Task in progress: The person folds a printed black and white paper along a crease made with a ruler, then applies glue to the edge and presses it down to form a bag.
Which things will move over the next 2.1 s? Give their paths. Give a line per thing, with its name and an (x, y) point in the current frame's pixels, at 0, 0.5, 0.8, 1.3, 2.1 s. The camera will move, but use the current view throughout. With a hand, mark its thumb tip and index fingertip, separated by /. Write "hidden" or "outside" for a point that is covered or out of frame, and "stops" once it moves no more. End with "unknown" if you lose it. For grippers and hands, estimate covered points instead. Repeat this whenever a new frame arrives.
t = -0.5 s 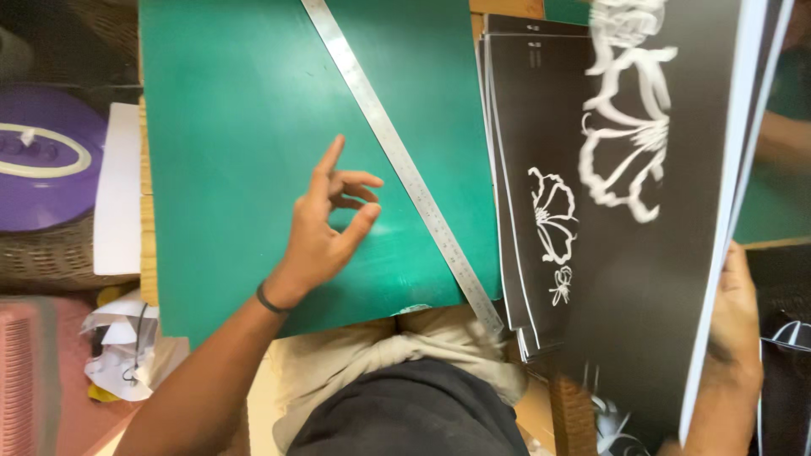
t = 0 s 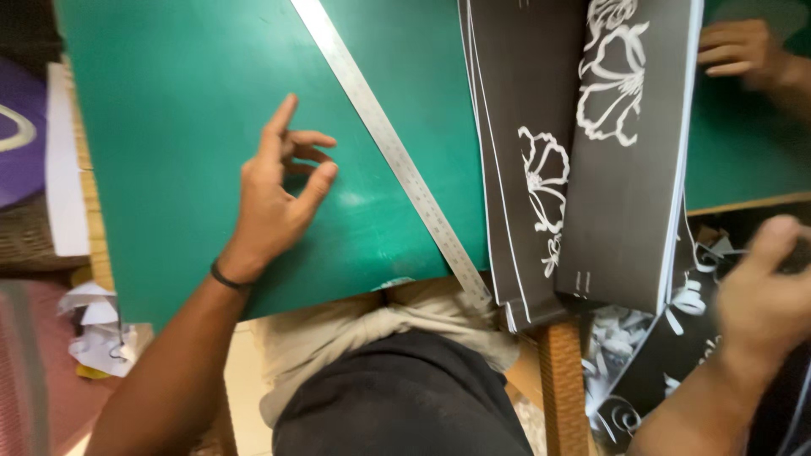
bunch of black floral-printed paper sheets: (630, 139) (630, 139) (630, 139) (611, 183) (624, 270)
left hand: (331, 165)/(290, 92) (326, 166)/(282, 100) (325, 172)/(281, 103) (327, 175)/(287, 109) (339, 192)/(323, 122)
right hand: (734, 234)/(773, 216) (525, 287)/(532, 241) (530, 300)/(520, 279) (571, 306)/(594, 267) (699, 255)/(762, 174)

